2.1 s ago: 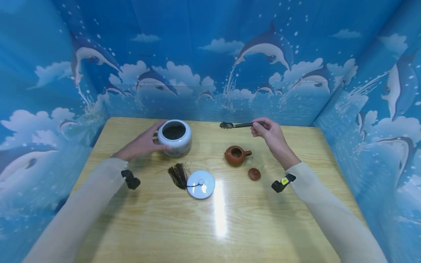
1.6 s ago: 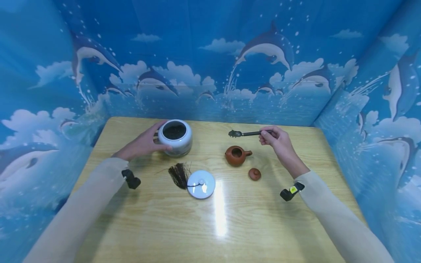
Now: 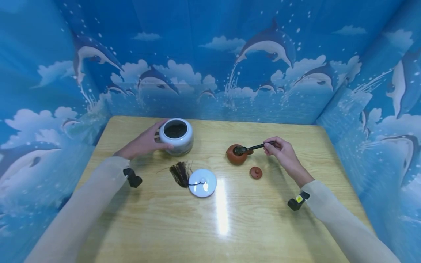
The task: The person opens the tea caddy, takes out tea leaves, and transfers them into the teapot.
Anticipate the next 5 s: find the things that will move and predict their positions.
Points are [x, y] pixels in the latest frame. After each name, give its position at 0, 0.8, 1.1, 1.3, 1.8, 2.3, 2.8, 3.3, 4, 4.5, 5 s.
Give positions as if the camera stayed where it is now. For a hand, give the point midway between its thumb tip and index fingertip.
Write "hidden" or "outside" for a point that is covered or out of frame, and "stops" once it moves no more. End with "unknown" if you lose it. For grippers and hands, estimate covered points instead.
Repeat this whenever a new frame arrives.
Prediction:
dark tea scoop: [255, 147] [253, 145] [252, 146] [251, 146] [251, 145] [255, 134] [243, 127] [224, 121] [203, 120] [194, 122] [188, 125]
right hand: [264, 142] [258, 141] [256, 141] [255, 140] [255, 138] [263, 128] [254, 121] [235, 115] [211, 115] [197, 120] [188, 124]

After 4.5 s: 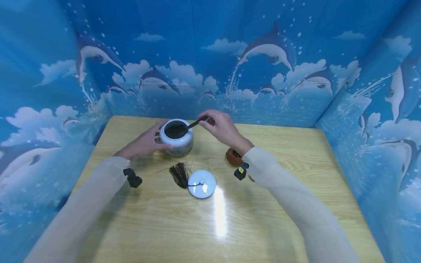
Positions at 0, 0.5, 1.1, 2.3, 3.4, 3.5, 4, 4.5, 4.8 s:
dark tea scoop: [195, 123] [189, 126] [187, 125] [190, 127] [198, 124] [199, 123] [207, 120] [217, 121] [224, 121]
right hand: [198, 121] [189, 125] [186, 126] [194, 123] [205, 118] [206, 118] [217, 115] [228, 116] [235, 117]

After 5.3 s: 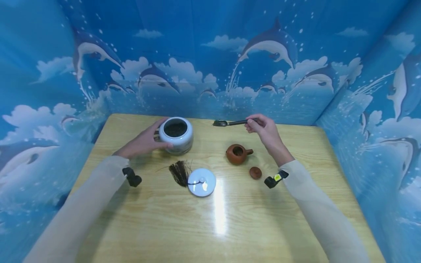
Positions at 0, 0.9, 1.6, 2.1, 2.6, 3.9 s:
dark tea scoop: [236, 123] [248, 133] [256, 144] stops
right hand: [246, 119] [258, 130] [265, 141] stops

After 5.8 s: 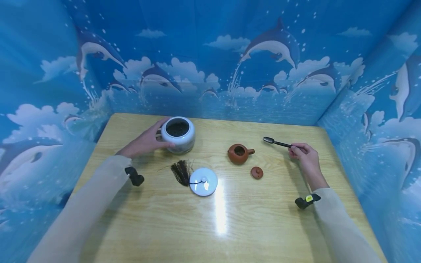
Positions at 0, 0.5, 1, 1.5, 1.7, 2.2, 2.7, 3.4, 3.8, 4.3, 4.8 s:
dark tea scoop: [282, 144] [282, 147] [282, 149] [281, 151] stops
left hand: [172, 130] [172, 130] [172, 129] [171, 119] [174, 119] [186, 118] [201, 121] [219, 128] [227, 134] [233, 141] [235, 146]
right hand: [291, 145] [290, 148] [291, 152] [291, 157] [290, 157] [291, 157] [279, 154] [260, 162] [257, 167] [256, 171] [258, 165]

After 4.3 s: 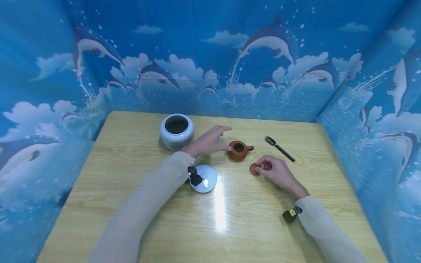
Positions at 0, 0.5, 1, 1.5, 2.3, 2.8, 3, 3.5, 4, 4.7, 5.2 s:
small brown clay teapot lid: [255, 169] [256, 163] [252, 151] [244, 144] [239, 146] stops
left hand: [232, 138] [234, 143] [236, 145] [236, 147] [236, 147] [236, 147] [236, 147] [236, 147] [235, 145] [222, 125] [195, 112]
right hand: [255, 168] [257, 162] [252, 149] [244, 142] [239, 144] [238, 146] [238, 146] [238, 146] [237, 143] [233, 131] [220, 139]

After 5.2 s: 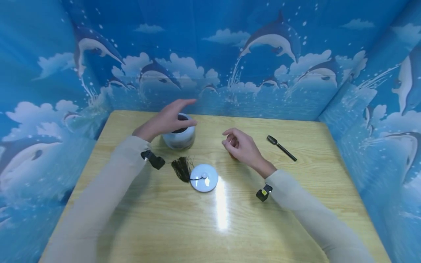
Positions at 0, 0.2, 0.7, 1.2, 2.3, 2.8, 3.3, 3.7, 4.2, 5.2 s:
white tea caddy lid with tassel: [204, 178] [204, 178] [204, 178] [204, 178] [210, 164] [206, 140] [194, 130] [182, 127] [176, 125] [175, 123]
left hand: [196, 111] [185, 111] [174, 118] [171, 125] stops
right hand: [221, 139] [218, 143] [206, 155] [200, 171] [210, 164] [206, 141] [195, 129] [182, 125] [174, 122] [172, 119]

